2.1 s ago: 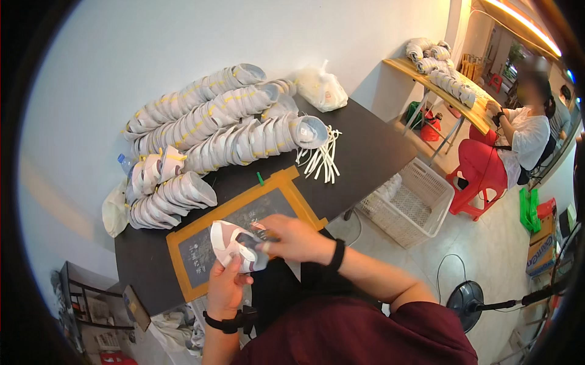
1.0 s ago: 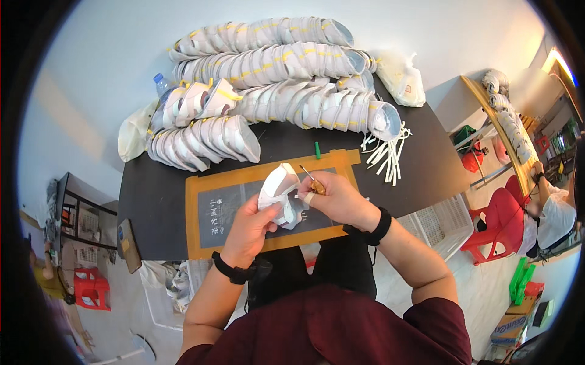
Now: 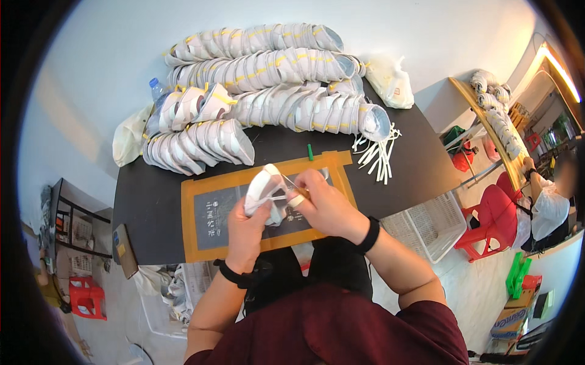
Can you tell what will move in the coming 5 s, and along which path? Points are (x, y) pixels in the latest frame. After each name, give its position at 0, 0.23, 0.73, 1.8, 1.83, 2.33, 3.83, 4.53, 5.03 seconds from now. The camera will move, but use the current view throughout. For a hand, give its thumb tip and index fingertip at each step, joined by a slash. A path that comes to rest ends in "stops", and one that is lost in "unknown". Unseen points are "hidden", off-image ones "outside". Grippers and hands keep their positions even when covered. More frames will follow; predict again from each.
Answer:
white and pink shoe upper: (266, 193) (258, 188) (259, 191) (263, 192) (262, 193) (268, 189) (269, 188) (253, 191) (278, 227)
wooden-handled lacing awl: (299, 190) (297, 197) (279, 208) (281, 205) (279, 206) hidden (285, 210) (311, 236) (294, 210)
white elastic lace: (282, 197) (290, 184) (290, 192) (293, 189) (293, 190) (290, 169) (291, 169) (282, 184) (282, 190)
left hand: (271, 203)/(269, 195) (260, 198)/(257, 191) (262, 205)/(260, 196) (264, 204)/(263, 198) (263, 205)/(264, 199) (271, 201)/(271, 195) (270, 208)/(269, 199) (250, 206)/(251, 199) (272, 251)/(278, 240)
right hand: (293, 197)/(299, 188) (304, 207)/(301, 202) (287, 215)/(282, 206) (290, 214)/(284, 206) (291, 214)/(284, 206) (286, 205)/(289, 201) (285, 207)/(293, 214) (311, 243)/(310, 232) (298, 219)/(289, 213)

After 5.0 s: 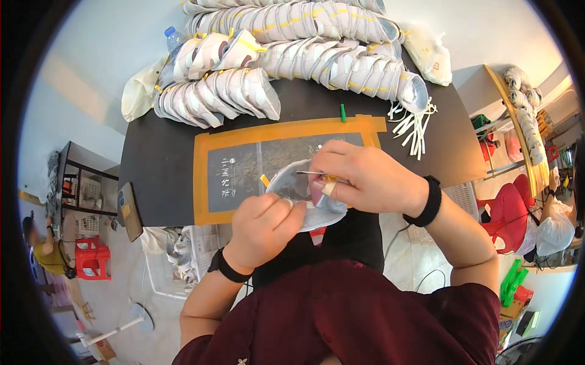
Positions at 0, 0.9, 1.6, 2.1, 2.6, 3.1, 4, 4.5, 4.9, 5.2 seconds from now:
white and pink shoe upper: (303, 193) (284, 169) (283, 168) (282, 168) (282, 166) (286, 162) (299, 162) (289, 168) stops
wooden-handled lacing awl: (324, 176) (312, 181) (303, 180) (296, 176) (290, 173) hidden hidden (298, 178) stops
white elastic lace: (309, 151) (309, 162) (304, 157) (305, 157) (304, 158) (315, 164) (328, 170) (296, 164) stops
left hand: (292, 219)/(301, 207) (275, 174)/(278, 171) (274, 175)/(275, 168) (275, 174)/(275, 168) (277, 171)/(279, 167) (274, 176)/(274, 167) (287, 175)/(278, 179) (276, 174)/(276, 169) stops
right hand: (328, 186)/(319, 179) (323, 193)/(313, 176) (320, 198)/(306, 179) (316, 198)/(305, 179) (311, 196)/(304, 180) (295, 193)/(293, 178) (311, 203)/(308, 190) (306, 186)/(301, 176) stops

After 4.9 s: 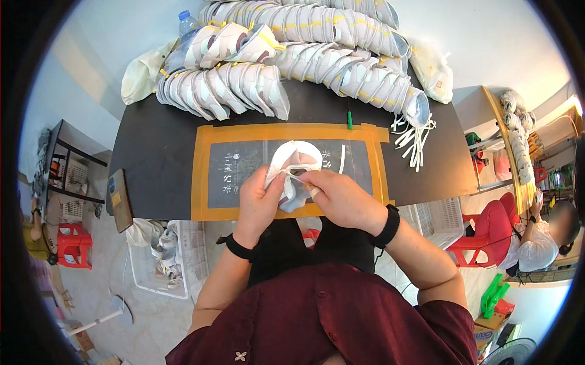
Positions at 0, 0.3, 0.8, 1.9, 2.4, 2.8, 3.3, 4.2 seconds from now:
white and pink shoe upper: (294, 170) (294, 170) (295, 172) (297, 169) (296, 199) (295, 196) (298, 197) (311, 197)
wooden-handled lacing awl: (303, 182) (303, 182) (301, 183) (322, 188) (318, 198) (302, 205) (310, 203) (321, 153)
white elastic lace: (303, 167) (303, 168) (304, 168) (297, 172) (321, 177) (346, 182) hidden hidden
left hand: (283, 175)/(282, 168) (282, 175)/(282, 169) (282, 177)/(282, 169) (283, 183)/(278, 179) (286, 217)/(298, 208) (291, 223)/(303, 218) stops
right hand: (311, 189)/(303, 180) (313, 189)/(305, 181) (308, 187)/(300, 183) (321, 199)/(321, 184) (324, 206)/(312, 195) (320, 215)/(315, 204) (324, 212)/(320, 203) (323, 171)/(316, 153)

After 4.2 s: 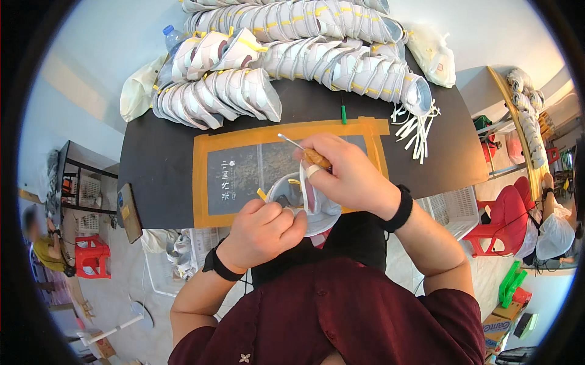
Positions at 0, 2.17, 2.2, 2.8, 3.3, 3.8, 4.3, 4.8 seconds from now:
white and pink shoe upper: (303, 201) (280, 196) (280, 196) (286, 190) (284, 186) (282, 180) (277, 183) (281, 192)
wooden-handled lacing awl: (310, 154) (340, 183) (341, 183) (335, 166) (355, 162) (295, 235) (297, 248) (346, 183)
white elastic lace: hidden (295, 200) (295, 199) (294, 189) (291, 185) (291, 187) (286, 189) (290, 195)
left hand: (291, 227)/(301, 219) (263, 210)/(267, 184) (264, 210)/(267, 183) (269, 197)/(269, 176) (268, 194)/(265, 173) (267, 196)/(262, 174) (260, 198)/(260, 176) (261, 199)/(263, 177)
right hand: (313, 173)/(305, 155) (332, 197)/(329, 195) (332, 197)/(328, 195) (325, 177)/(323, 177) (339, 171)/(334, 167) (303, 236)/(295, 221) (304, 247)/(300, 235) (333, 190)/(327, 191)

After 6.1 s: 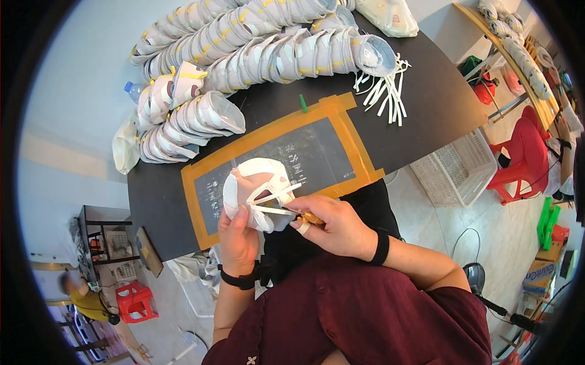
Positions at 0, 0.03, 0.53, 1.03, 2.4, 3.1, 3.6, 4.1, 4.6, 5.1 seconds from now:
white and pink shoe upper: (259, 194) (258, 195) (258, 206) (260, 202) (263, 201) (278, 219) (258, 195) (253, 194) (266, 189) (271, 186)
wooden-handled lacing awl: (306, 216) (306, 217) (305, 256) (311, 250) (326, 174) (295, 166) (288, 140) (285, 142) (290, 183) (289, 192)
white elastic lace: (267, 201) (267, 202) (267, 225) (267, 219) (281, 199) (282, 218) (268, 194) (261, 187) (268, 195) hidden
left hand: (244, 207)/(240, 184) (243, 208)/(239, 185) (241, 227)/(236, 203) (240, 217)/(239, 190) (240, 205)/(243, 184) (243, 205)/(261, 191) (204, 199)/(235, 181) (202, 200)/(234, 184) (265, 208)/(263, 192) (273, 206)/(272, 198)
right hand: (296, 225)/(290, 205) (296, 226)/(290, 206) (309, 258)/(296, 247) (304, 259)/(300, 247) (323, 193)/(317, 194) (283, 187)/(285, 194) (281, 150)/(276, 161) (279, 150)/(277, 160) (291, 184)/(288, 164) (285, 205)/(289, 194)

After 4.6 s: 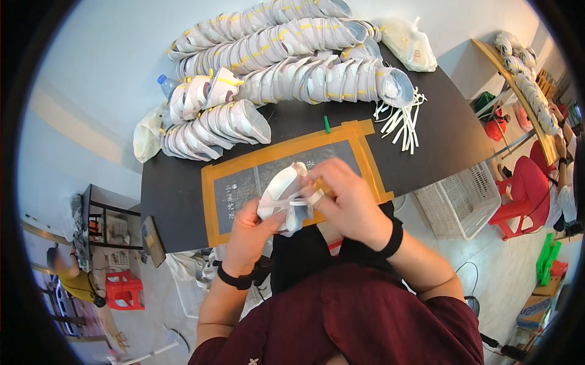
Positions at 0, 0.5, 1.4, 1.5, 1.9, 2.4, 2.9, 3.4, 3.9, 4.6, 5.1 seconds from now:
white and pink shoe upper: (285, 197) (290, 195) (291, 207) (291, 208) (291, 210) (273, 216) (260, 183) (267, 178) (296, 206) (284, 186) (280, 186)
wooden-handled lacing awl: (311, 193) (306, 203) (313, 203) (315, 203) (314, 204) (331, 188) (309, 163) (345, 179) (324, 192) (337, 181) (318, 189)
white elastic lace: (286, 203) hidden hidden hidden hidden (282, 222) (283, 171) (268, 181) (292, 214) (288, 185) (285, 186)
left hand: (283, 214)/(282, 200) (290, 213)/(289, 206) (294, 217)/(296, 211) (295, 218)/(297, 212) (295, 221)/(296, 215) (262, 211)/(269, 199) (202, 207)/(245, 175) (245, 192)/(252, 171) (274, 206)/(290, 187) (271, 189)/(280, 176) (272, 194)/(271, 176)
right hand: (312, 194)/(311, 176) (301, 213)/(306, 204) (304, 221)/(307, 217) (305, 221)/(310, 218) (307, 222)/(311, 221) (322, 207)/(318, 201) (296, 170)/(290, 169) (324, 184)/(325, 181) (313, 204)/(314, 198) (317, 196)/(312, 187) (309, 195)/(309, 189)

